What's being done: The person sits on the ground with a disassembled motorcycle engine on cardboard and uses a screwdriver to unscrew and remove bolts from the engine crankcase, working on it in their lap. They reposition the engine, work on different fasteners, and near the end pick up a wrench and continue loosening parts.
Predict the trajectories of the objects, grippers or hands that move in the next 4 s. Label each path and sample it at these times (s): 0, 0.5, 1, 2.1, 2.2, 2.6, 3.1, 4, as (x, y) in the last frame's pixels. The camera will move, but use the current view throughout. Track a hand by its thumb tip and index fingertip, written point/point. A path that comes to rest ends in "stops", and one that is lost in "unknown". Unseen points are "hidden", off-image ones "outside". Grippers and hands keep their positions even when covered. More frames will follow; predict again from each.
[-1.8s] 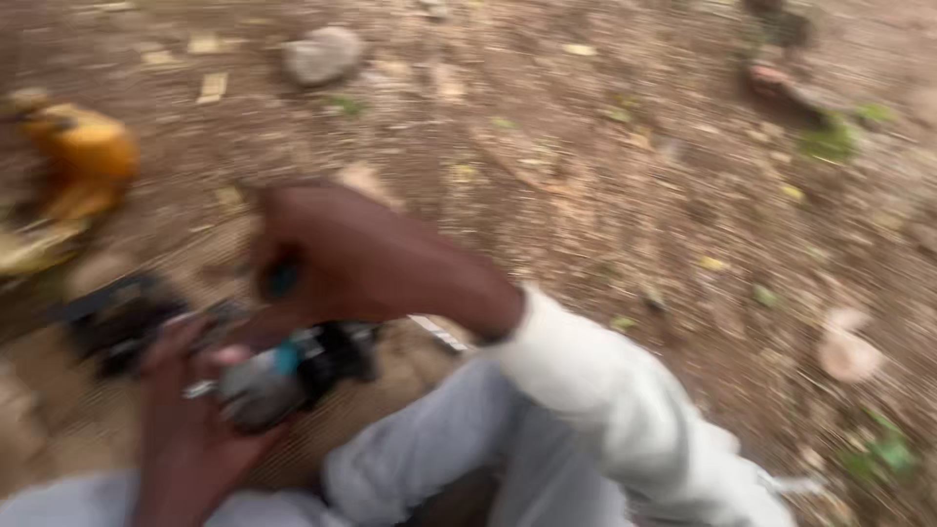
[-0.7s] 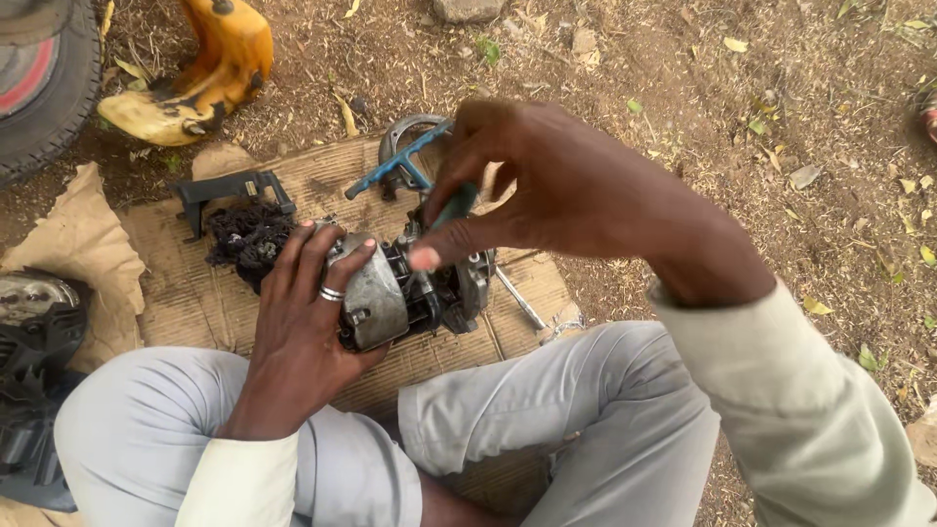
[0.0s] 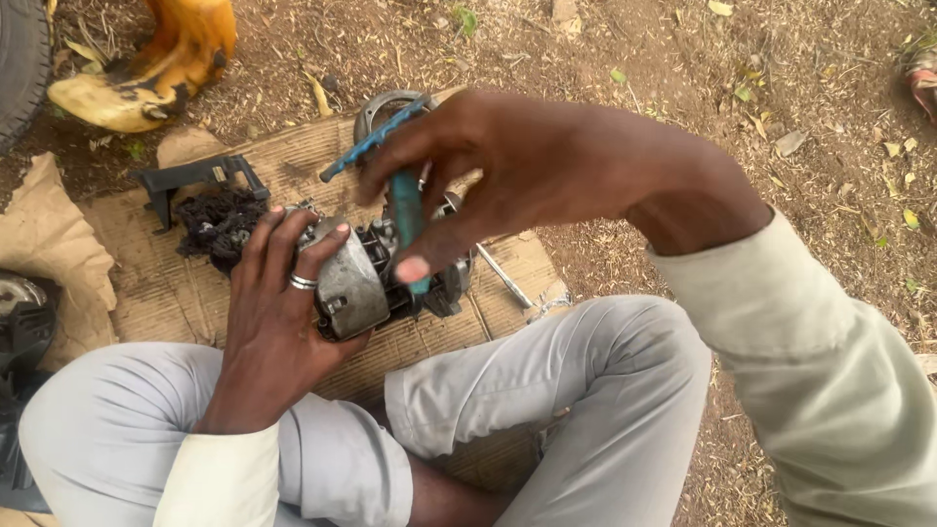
teal T-handle screwdriver: (408, 222) (386, 151) (409, 181) (443, 129) (437, 144) (424, 127) (440, 113) (438, 101)
small metal engine block: (382, 272) (386, 247) (380, 251) (388, 211) (393, 214) (389, 208) (397, 205) (397, 202)
left hand: (364, 336)/(342, 227) (365, 325)/(337, 208) (368, 320)/(340, 200) (374, 292)/(349, 164) (376, 294)/(349, 167) (378, 288)/(351, 162) (383, 284)/(360, 154) (379, 279)/(356, 152)
right hand: (390, 254)/(368, 205) (361, 162)/(355, 145) (382, 161)/(364, 124) (433, 102)/(421, 93) (414, 109)/(393, 85) (376, 126)/(360, 95) (425, 135)/(395, 93) (403, 121)/(401, 89)

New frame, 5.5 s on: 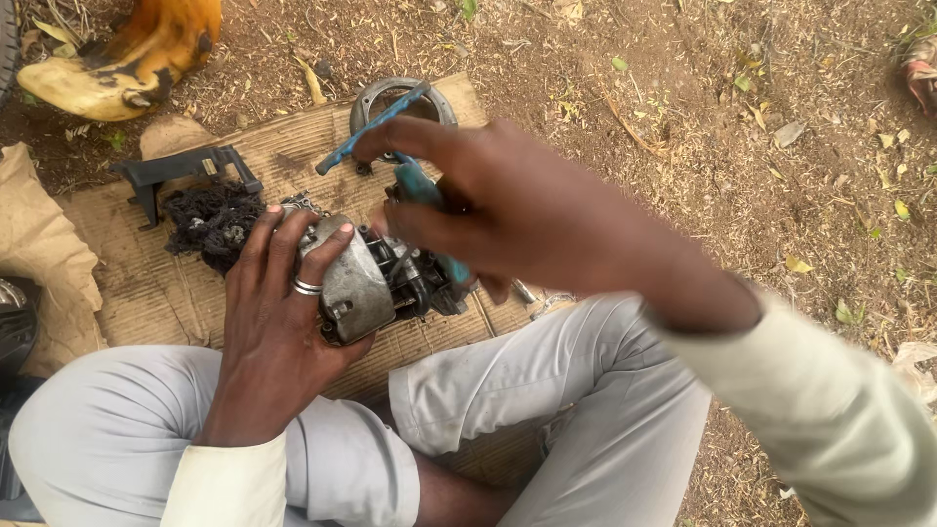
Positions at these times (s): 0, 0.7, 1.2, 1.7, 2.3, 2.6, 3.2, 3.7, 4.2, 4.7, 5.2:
teal T-handle screwdriver: (427, 208) (399, 222) (413, 233) (425, 243) (402, 307) (379, 304) (373, 374) (407, 349) (386, 311) (403, 327) (406, 277)
small metal engine block: (384, 275) (378, 271) (371, 282) (388, 272) (365, 318) (388, 315) (375, 355) (394, 271) (382, 261) (382, 297) (378, 293)
left hand: (369, 344)/(345, 230) (366, 339)/(341, 227) (370, 348)/(341, 237) (380, 341)/(347, 230) (379, 347)/(338, 247) (379, 341)/(327, 244) (362, 391)/(325, 290) (372, 379)/(339, 272) (372, 367)/(332, 263) (371, 382)/(354, 299) (377, 361)/(357, 269)
right hand: (371, 245)/(347, 182) (416, 279)/(342, 194) (386, 211)/(366, 186) (473, 281)/(389, 210) (388, 351)/(399, 318) (382, 374)/(360, 397) (328, 445)/(299, 453) (384, 418)/(362, 435) (350, 350)/(348, 345) (357, 361)/(330, 361) (353, 314)/(343, 313)

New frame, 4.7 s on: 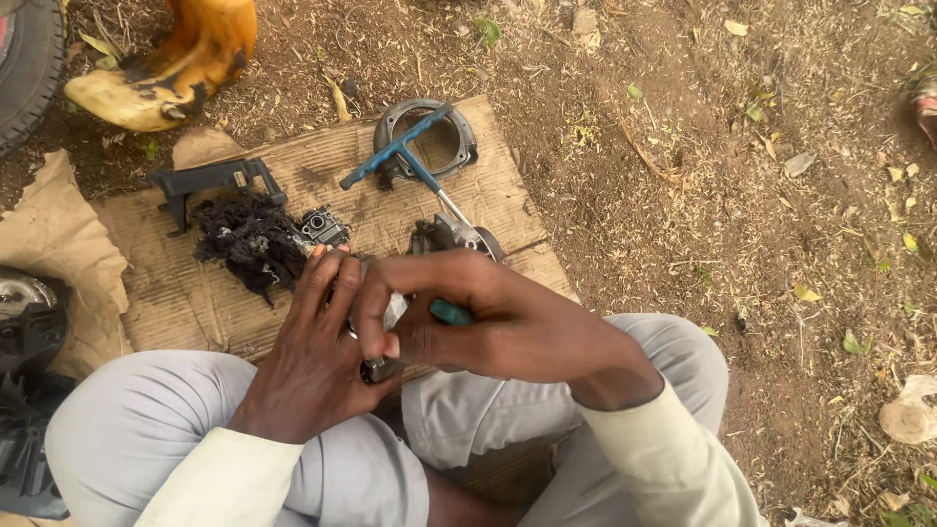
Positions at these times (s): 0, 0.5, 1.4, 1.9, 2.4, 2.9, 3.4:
teal T-handle screwdriver: (448, 312) (451, 267) hidden hidden hidden (382, 298) (464, 209)
small metal engine block: (410, 293) (407, 289) hidden hidden (438, 268) (373, 274) (388, 283)
left hand: (395, 373)/(385, 293) (402, 354)/(389, 264) (593, 348)/(592, 252) unknown
right hand: (405, 341)/(382, 339) (401, 298)/(394, 297) unknown

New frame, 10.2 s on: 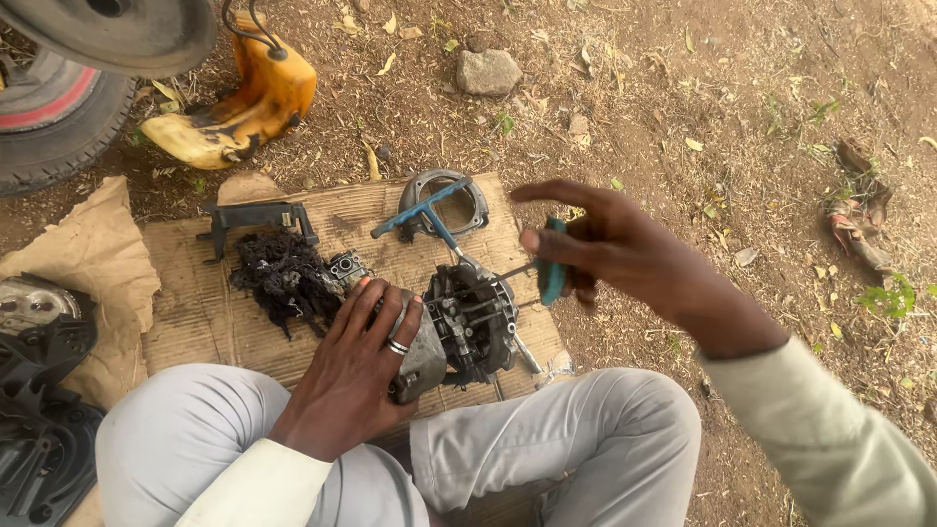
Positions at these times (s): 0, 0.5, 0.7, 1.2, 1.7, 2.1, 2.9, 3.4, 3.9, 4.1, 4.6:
teal T-handle screwdriver: (552, 261) (545, 256) (547, 241) (554, 252) (548, 245) (541, 224) (535, 247) (560, 231) (549, 255) (551, 240) (542, 235)
small metal engine block: (449, 331) (450, 326) (451, 324) (449, 324) (449, 324) (449, 321) (448, 321) (460, 307) (458, 322) stops
left hand: (415, 400)/(420, 297) (420, 399)/(422, 291) (416, 396)/(421, 291) (416, 394)/(420, 290) (414, 395)/(419, 289) (415, 395)/(420, 287) (422, 391)/(416, 289) (442, 375)/(426, 274) (434, 395)/(425, 289) (433, 391)/(429, 283) (426, 384)/(423, 282)
right hand: (546, 258)/(520, 230) (545, 273)/(498, 225) (557, 248)/(554, 246) (536, 258)/(531, 255) (542, 234)/(536, 230) (540, 238)/(535, 225) (553, 257)/(506, 214) (560, 251)/(523, 204) (539, 239)/(511, 220) (551, 262)/(542, 233) (538, 263)/(513, 201)

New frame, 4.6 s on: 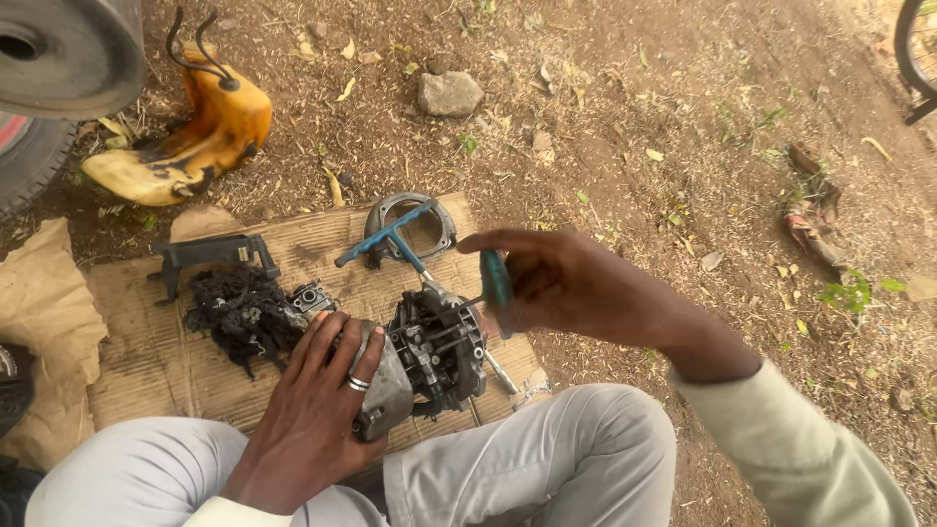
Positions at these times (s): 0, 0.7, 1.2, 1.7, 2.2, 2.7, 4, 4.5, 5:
teal T-handle screwdriver: (495, 281) (502, 255) (511, 252) (488, 243) (519, 275) (515, 277) (510, 279) (482, 260) (484, 229)
left hand: (391, 434)/(381, 327) (388, 417)/(381, 307) (400, 409)/(394, 292) (409, 407)/(394, 303) (402, 423)/(396, 307) (398, 428)/(395, 312) (398, 425)/(397, 320) (395, 423)/(392, 323) (408, 432)/(395, 321)
right hand: (491, 313)/(465, 246) (483, 274)/(484, 246) (496, 274)/(498, 257) (502, 257)/(502, 241) (508, 246)/(496, 234) (509, 269)/(481, 244) (484, 294)/(498, 251) (450, 276)/(439, 294) (469, 235)/(457, 233)

